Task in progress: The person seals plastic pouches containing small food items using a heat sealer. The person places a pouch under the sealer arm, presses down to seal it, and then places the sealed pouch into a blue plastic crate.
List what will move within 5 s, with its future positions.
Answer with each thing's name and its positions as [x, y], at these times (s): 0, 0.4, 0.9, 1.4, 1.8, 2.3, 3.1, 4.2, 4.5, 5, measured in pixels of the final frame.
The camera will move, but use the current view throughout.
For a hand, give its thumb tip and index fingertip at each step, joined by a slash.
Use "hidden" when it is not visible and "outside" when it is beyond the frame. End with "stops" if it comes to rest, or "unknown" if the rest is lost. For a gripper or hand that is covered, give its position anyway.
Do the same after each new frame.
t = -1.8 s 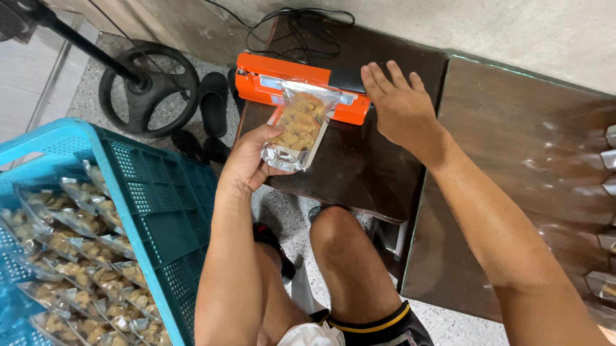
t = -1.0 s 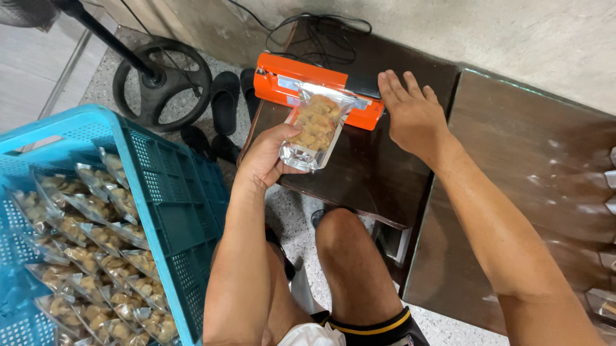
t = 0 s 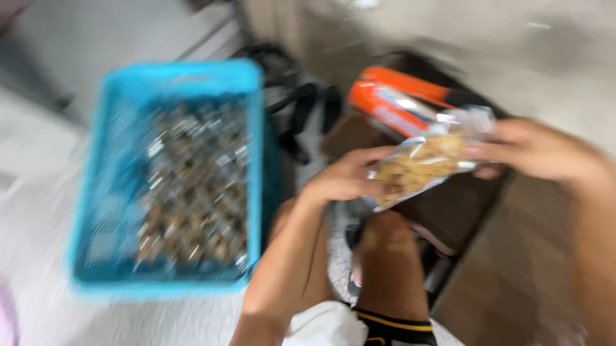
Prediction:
orange heat sealer arm: [424, 89] [424, 89] [424, 89] [424, 89] [424, 89] [424, 89] [424, 89] [424, 89] [442, 102] [434, 106]
clear snack pouch: [425, 161] [289, 152] [163, 112] [154, 126] [166, 121] hidden hidden hidden hidden hidden
clear snack pouch: hidden hidden hidden hidden hidden hidden hidden [456, 183] [411, 152] [407, 147]
left hand: [391, 192]/[408, 152] [211, 156]/[215, 137] [175, 136]/[164, 141] [173, 154]/[172, 161] [167, 157]/[163, 163] [164, 141]/[137, 122] [503, 255]/[504, 251] [448, 187]/[446, 183] [404, 145]/[408, 152] [399, 137]/[403, 144]
right hand: [475, 150]/[461, 149] [331, 116]/[306, 104] [166, 84]/[149, 93] [148, 113]/[137, 125] [163, 109]/[158, 116] [181, 132]/[151, 117] [572, 343]/[589, 297] [526, 146]/[539, 112] [491, 145]/[491, 107] [483, 149]/[483, 120]

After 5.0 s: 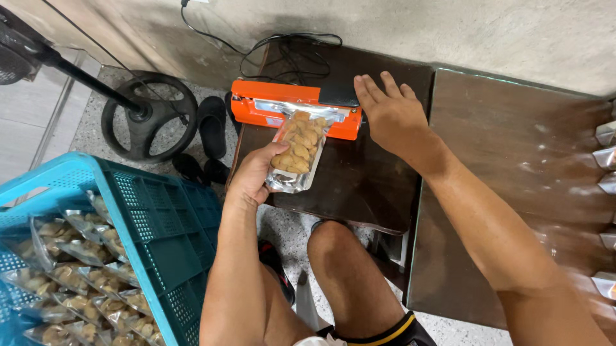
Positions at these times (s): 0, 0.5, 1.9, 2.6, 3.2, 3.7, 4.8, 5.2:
orange heat sealer arm: [298, 93] [300, 97] [289, 84] stops
clear snack pouch: [299, 147] [301, 148] [299, 164] [164, 151] outside outside hidden hidden
clear snack pouch: hidden hidden hidden hidden hidden hidden outside [574, 283]
left hand: [283, 144]/[295, 144] [284, 143]/[297, 146] [278, 169]/[293, 168] [54, 199]/[117, 163] outside/[5, 227] outside [564, 257]/[558, 251] [498, 272]/[504, 219]
right hand: [377, 108]/[361, 78] [377, 114]/[361, 83] [386, 113]/[364, 69] [243, 141]/[236, 132] [59, 221]/[51, 205] [53, 251]/[33, 223] outside outside/[600, 259]

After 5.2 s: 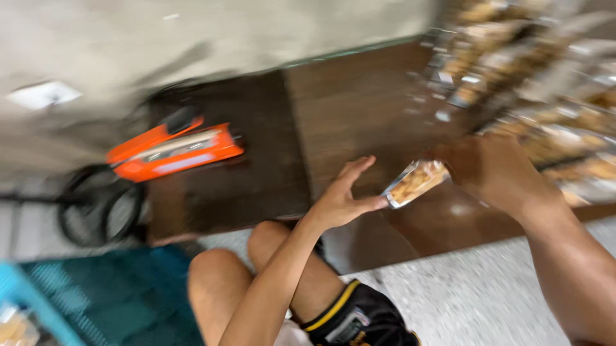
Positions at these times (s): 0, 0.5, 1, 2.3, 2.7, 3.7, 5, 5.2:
orange heat sealer arm: [154, 137] [154, 137] [161, 144] [176, 147] [176, 147] [155, 143] stops
clear snack pouch: [419, 182] [249, 178] [183, 190] [181, 191] [179, 191] [86, 262] outside outside
left hand: [380, 202]/[368, 158] [244, 200]/[243, 180] [160, 200]/[178, 191] [153, 196]/[173, 188] [152, 196]/[168, 182] [7, 336]/[29, 304] outside outside
right hand: [447, 168]/[424, 153] [235, 133]/[212, 108] [220, 127]/[190, 110] [242, 138]/[211, 118] [240, 137]/[207, 119] [123, 208]/[127, 204] outside/[14, 335] [29, 344]/[29, 303]

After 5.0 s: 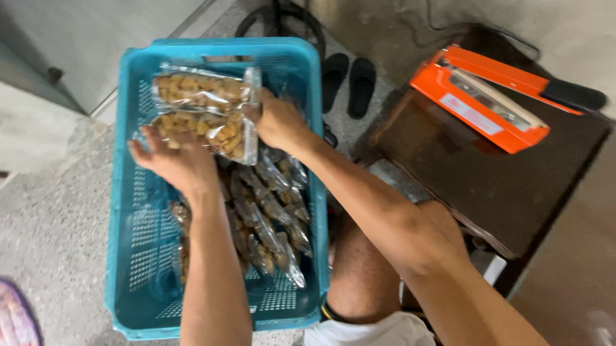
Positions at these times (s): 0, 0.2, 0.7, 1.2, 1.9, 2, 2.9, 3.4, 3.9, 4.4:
orange heat sealer arm: [525, 82] [525, 82] [525, 82] [525, 82] [525, 82] [525, 82] [520, 102] [515, 103] [508, 104] [507, 102]
clear snack pouch: [204, 136] [237, 141] stops
clear snack pouch: hidden hidden hidden outside outside outside [490, 151] stops
left hand: [180, 127]/[163, 114] [199, 116]/[182, 95] [567, 176]/[558, 157] outside outside outside [497, 132]/[497, 139] [496, 134]/[493, 143] [503, 132]/[498, 140] [501, 131]/[497, 141]
right hand: [244, 105]/[255, 88] [313, 125]/[325, 91] outside outside outside outside [596, 166]/[598, 123] [588, 165]/[590, 129] [578, 166]/[578, 128] [572, 163]/[580, 128]

